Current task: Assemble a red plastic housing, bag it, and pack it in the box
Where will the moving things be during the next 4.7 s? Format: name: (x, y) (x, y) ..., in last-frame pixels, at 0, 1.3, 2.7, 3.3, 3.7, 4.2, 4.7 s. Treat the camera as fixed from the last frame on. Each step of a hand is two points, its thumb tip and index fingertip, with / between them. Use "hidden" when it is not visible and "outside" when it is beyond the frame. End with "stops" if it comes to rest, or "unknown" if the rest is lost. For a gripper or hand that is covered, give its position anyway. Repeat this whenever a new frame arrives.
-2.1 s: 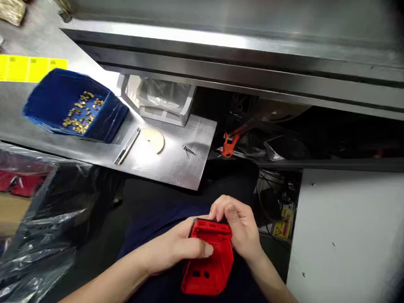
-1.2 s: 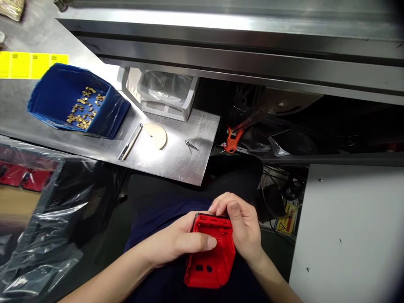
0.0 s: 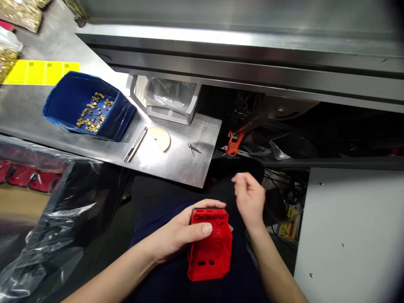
red plastic housing with black trim: (210, 245) (201, 228) (204, 234) (203, 237) (203, 237) (201, 237) (194, 238)
small metal nail clipper: (194, 149) (199, 207) (207, 203) (198, 211) (196, 211) (209, 166) (187, 155)
left hand: (213, 228)/(224, 208) (207, 236)/(215, 200) (201, 232)/(218, 203) (207, 231)/(223, 205) (208, 231)/(223, 210) (199, 231)/(220, 202) (186, 236)/(212, 203)
right hand: (239, 178)/(232, 185) (208, 217)/(204, 209) (220, 210)/(213, 198) (218, 217)/(208, 208) (218, 218)/(208, 208) (209, 169)/(213, 167) (184, 161)/(192, 157)

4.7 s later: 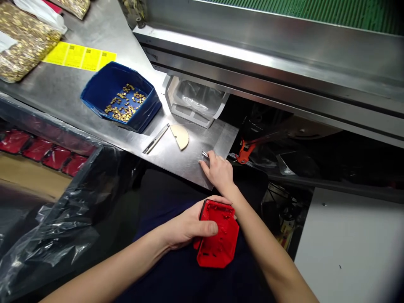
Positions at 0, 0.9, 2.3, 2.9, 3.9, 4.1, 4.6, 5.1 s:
red plastic housing with black trim: (217, 234) (216, 208) (217, 206) (217, 202) (213, 196) (217, 206) (215, 206) (213, 208)
left hand: (217, 230)/(231, 205) (216, 196)/(220, 184) (212, 180)/(225, 186) (207, 192)/(210, 164) (208, 179)/(219, 179) (212, 182)/(219, 171) (218, 189)/(223, 179) (223, 223)/(222, 182)
right hand: (200, 161)/(207, 158) (236, 221)/(231, 213) (220, 216)/(220, 226) (222, 229)/(217, 229) (216, 214)/(212, 211) (220, 210)/(217, 212) (216, 206)/(213, 207) (225, 215)/(226, 194)

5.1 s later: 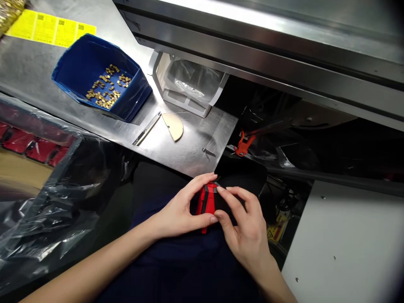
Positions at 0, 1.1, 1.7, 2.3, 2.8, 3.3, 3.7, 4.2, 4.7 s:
red plastic housing with black trim: (207, 205) (208, 207) (201, 189) (206, 181) (204, 177) (212, 181) (175, 223) (139, 227) (143, 229)
beige half-round sponge: (174, 125) (174, 125) (174, 125) (174, 125) (174, 125) (174, 125) (174, 125) (165, 123) (190, 154)
left hand: (217, 221)/(217, 177) (212, 216)/(214, 183) (197, 182)/(203, 165) (209, 197)/(206, 165) (193, 166)/(207, 169) (188, 172)/(206, 163) (149, 169)/(191, 171) (122, 271)/(163, 193) (125, 250)/(146, 198)
right hand: (220, 212)/(221, 190) (215, 221)/(213, 229) (208, 177)/(204, 193) (205, 182)/(199, 181) (212, 191)/(205, 188) (219, 181)/(212, 183) (183, 198)/(173, 209) (161, 131)/(168, 127) (180, 147)/(184, 148)

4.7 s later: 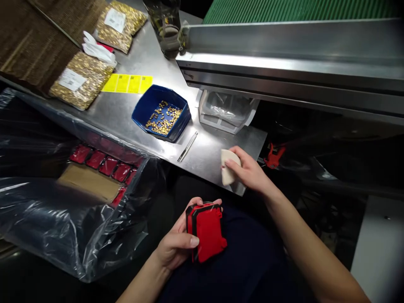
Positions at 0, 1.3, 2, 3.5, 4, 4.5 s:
red plastic housing with black trim: (206, 230) (220, 245) (224, 243) (221, 239) (224, 241) (222, 243)
beige half-round sponge: (229, 166) (237, 245) (232, 243) (228, 236) (230, 249) (242, 243)
left hand: (198, 246)/(201, 204) (219, 210)/(233, 218) (224, 210)/(237, 221) (223, 207)/(234, 222) (226, 207)/(235, 217) (222, 207)/(235, 218)
right hand: (225, 160)/(226, 160) (238, 252)/(245, 251) (239, 254)/(248, 257) (235, 248)/(248, 246) (235, 253)/(246, 250) (242, 250)/(252, 250)

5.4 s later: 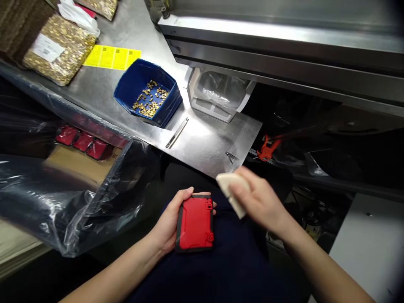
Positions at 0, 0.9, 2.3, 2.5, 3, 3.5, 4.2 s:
red plastic housing with black trim: (195, 223) (196, 216) (214, 207) (213, 207) (218, 205) (196, 191) (183, 194)
beige half-round sponge: (232, 190) (205, 143) stops
orange air blow gun: (268, 149) (268, 149) (268, 149) (268, 149) (268, 149) (268, 149) (245, 207)
left hand: (194, 189)/(208, 197) (192, 188)/(203, 186) (213, 240)/(208, 181) (210, 243)/(207, 182) (208, 208)/(208, 176) (192, 188)/(204, 175) (185, 185)/(192, 184)
right hand: (226, 183)/(231, 188) (215, 201)/(211, 183) (226, 239)/(245, 186) (227, 232)/(245, 184) (237, 229)/(261, 206) (266, 170)/(261, 156) (256, 207)/(250, 201)

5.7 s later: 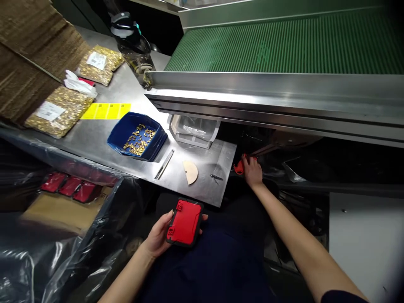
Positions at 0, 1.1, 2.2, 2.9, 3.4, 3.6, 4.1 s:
red plastic housing with black trim: (185, 223) (197, 212) (208, 190) stops
small clear plastic bag: hidden hidden hidden (226, 163) (239, 188) (237, 199) (213, 194)
left hand: (173, 209)/(197, 210) (190, 193)/(203, 206) (204, 119)/(200, 121) (222, 177)/(221, 177) (223, 183)/(230, 178) (228, 179)/(231, 172) (205, 196)/(201, 201)
right hand: (246, 166)/(243, 156) (210, 202)/(203, 213) (245, 204)/(240, 208) (228, 172)/(223, 173) (249, 193)/(263, 207) (236, 196)/(249, 211) (216, 189)/(218, 188)

